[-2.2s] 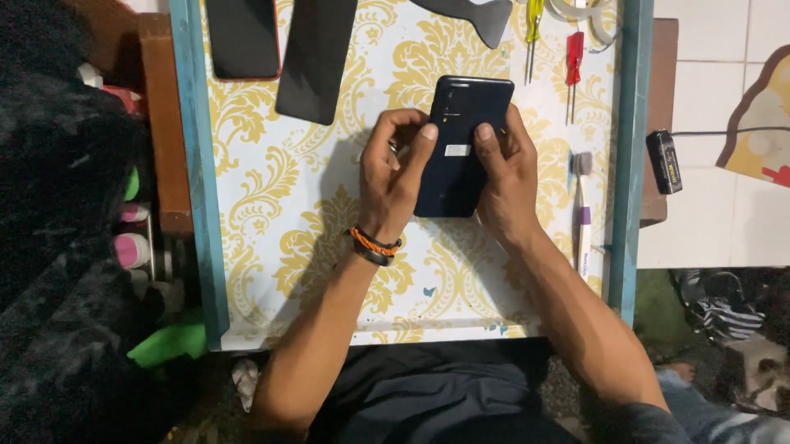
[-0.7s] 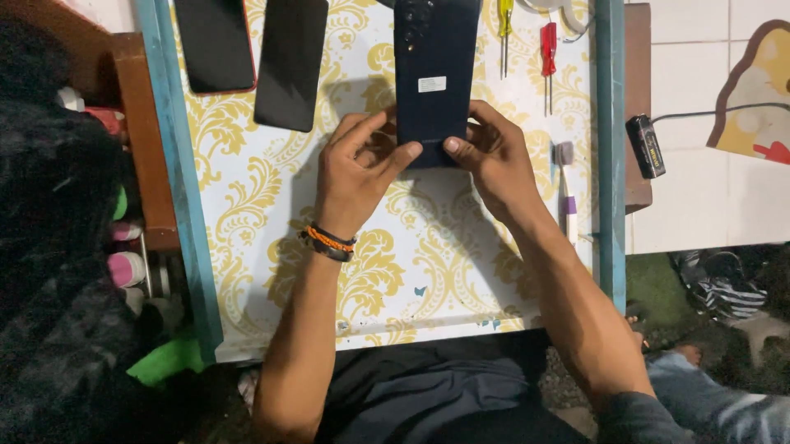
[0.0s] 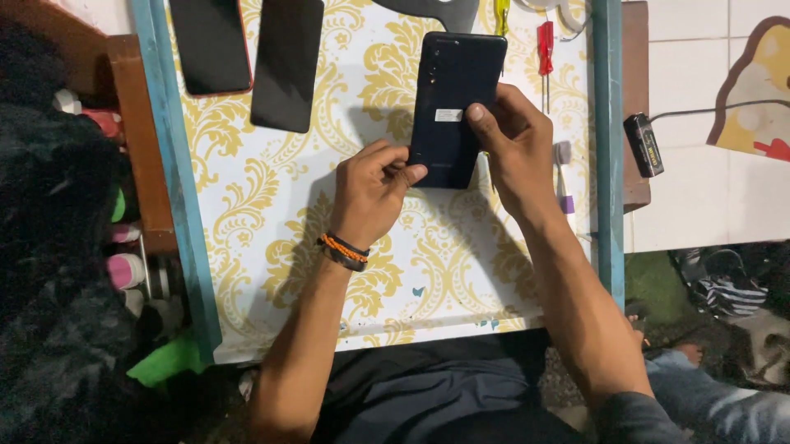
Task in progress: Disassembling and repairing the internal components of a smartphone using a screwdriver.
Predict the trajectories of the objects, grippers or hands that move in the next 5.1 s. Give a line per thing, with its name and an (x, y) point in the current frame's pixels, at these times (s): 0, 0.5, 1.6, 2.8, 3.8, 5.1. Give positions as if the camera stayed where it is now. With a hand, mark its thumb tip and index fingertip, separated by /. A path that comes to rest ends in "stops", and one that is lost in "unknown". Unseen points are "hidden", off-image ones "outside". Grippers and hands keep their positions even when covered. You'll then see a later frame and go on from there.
dark blue smartphone body: (453, 111) (397, 164) (418, 175) (430, 76) (429, 67) (440, 152)
left hand: (424, 166)/(415, 167) (372, 122)/(377, 118) (408, 136)/(410, 128) (414, 144)/(405, 145) (408, 139)/(402, 136) (425, 160)/(412, 171)
right hand: (473, 107)/(468, 92) (412, 150)/(408, 130) (448, 116)/(448, 116) (450, 116)/(444, 117) (432, 142)/(439, 140) (480, 106)/(473, 93)

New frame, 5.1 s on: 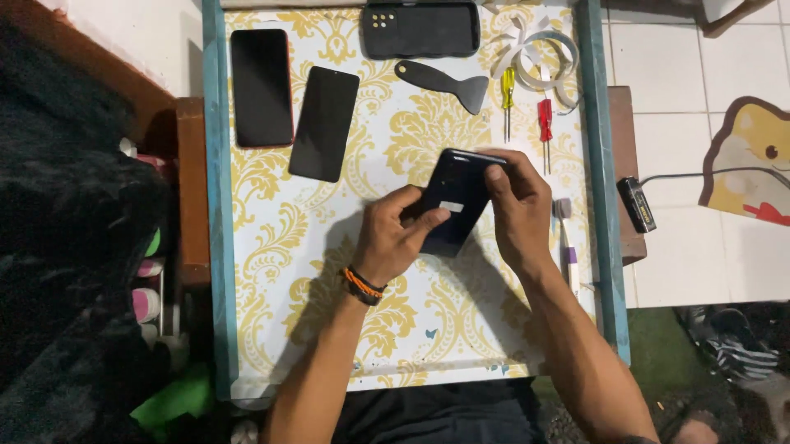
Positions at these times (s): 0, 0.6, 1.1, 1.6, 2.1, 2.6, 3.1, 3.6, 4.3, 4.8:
dark blue smartphone body: (456, 201) (469, 197) (477, 198) (444, 175) (456, 164) (433, 152) (424, 175) (421, 172) (440, 173) (447, 189)
left hand: (442, 207)/(430, 217) (449, 203)/(434, 217) (455, 206)/(451, 214) (423, 195)/(419, 200) (428, 193)/(419, 179) (405, 179)/(400, 179) (403, 185)/(415, 163) (402, 167)/(411, 150) (366, 168)/(346, 138) (333, 168)/(312, 147)
right hand: (491, 164)/(484, 153) (509, 169)/(494, 142) (499, 178)/(487, 169) (490, 182)/(491, 132) (470, 179)/(476, 174) (459, 179)/(463, 151) (445, 192)/(433, 174) (456, 175)/(448, 158) (463, 170)/(461, 160) (464, 177)/(462, 167)

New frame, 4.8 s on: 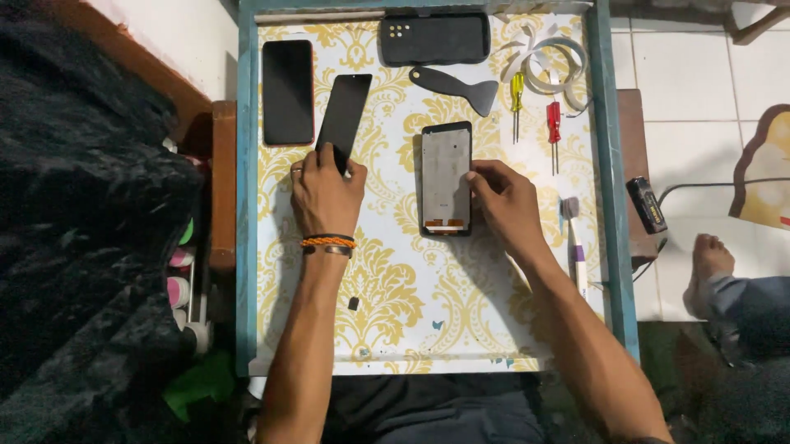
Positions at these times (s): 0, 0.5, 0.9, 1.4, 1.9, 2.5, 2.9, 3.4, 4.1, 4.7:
black screen panel with copper backing: (343, 123) (350, 105) (418, 112) (427, 166) (412, 172) (406, 151) (436, 180) (446, 171) (394, 158) (399, 172)
left hand: (346, 164)/(328, 145) (330, 149)/(336, 135) (406, 166)/(402, 151) (430, 179)/(425, 175) (433, 164)/(432, 165) (427, 171)/(406, 151) (425, 177)/(432, 172) (423, 185)/(441, 171) (389, 162)/(400, 148) (395, 164)/(386, 153)
right hand: (468, 173)/(467, 164) (466, 184)/(467, 178) (468, 167)/(469, 154) (430, 199)/(433, 185) (418, 193)/(421, 200) (411, 206)/(418, 168) (459, 170)/(471, 147) (456, 177)/(456, 167) (512, 160)/(495, 170) (376, 276)/(360, 244)

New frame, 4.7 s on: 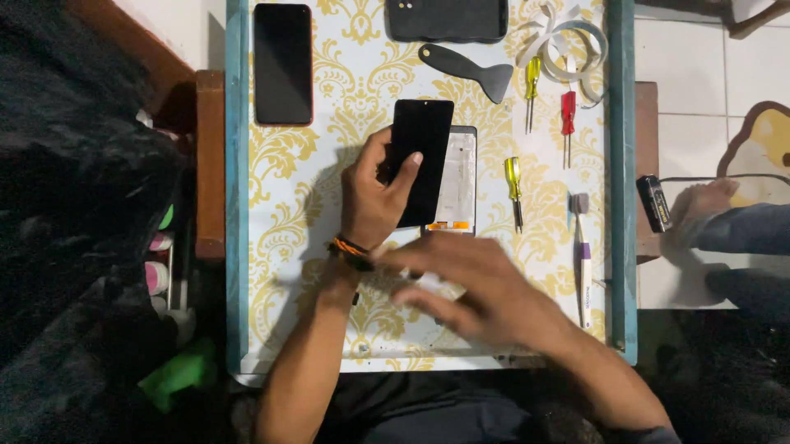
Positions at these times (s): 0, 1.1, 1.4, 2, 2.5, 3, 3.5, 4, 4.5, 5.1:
black screen panel with copper backing: (415, 163) (453, 177) (451, 178) (450, 180) (449, 181) (448, 181) (449, 182) (457, 175) (456, 185) (451, 197)
left hand: (414, 155)/(403, 142) (433, 171)/(428, 146) (434, 172)/(427, 147) (430, 171)/(421, 146) (431, 173)/(419, 147) (434, 173)/(422, 149) (441, 176)/(422, 156) (432, 166)/(425, 149) (439, 162)/(432, 162) (437, 159)/(432, 170)
right hand: (405, 285)/(389, 250) (470, 182)/(479, 150) (469, 183)/(479, 153) (465, 185)/(479, 153) (463, 186)/(479, 153) (463, 188)/(480, 149) (461, 185)/(482, 152) (472, 173)/(486, 141) (470, 165)/(472, 156) (463, 174)/(462, 171)

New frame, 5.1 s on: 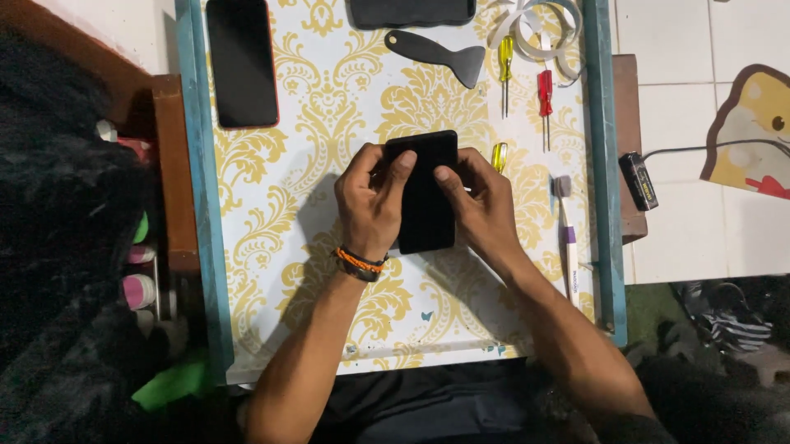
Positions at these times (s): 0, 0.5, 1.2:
dark blue smartphone body: (423, 192) (440, 151) (425, 130)
black screen panel with copper backing: (423, 191) (441, 149) (425, 129)
left hand: (404, 154)/(402, 165) (427, 169)/(418, 155) (411, 158)/(402, 158)
right hand: (434, 166)/(433, 163) (442, 161)/(436, 144) (443, 173)/(442, 158)

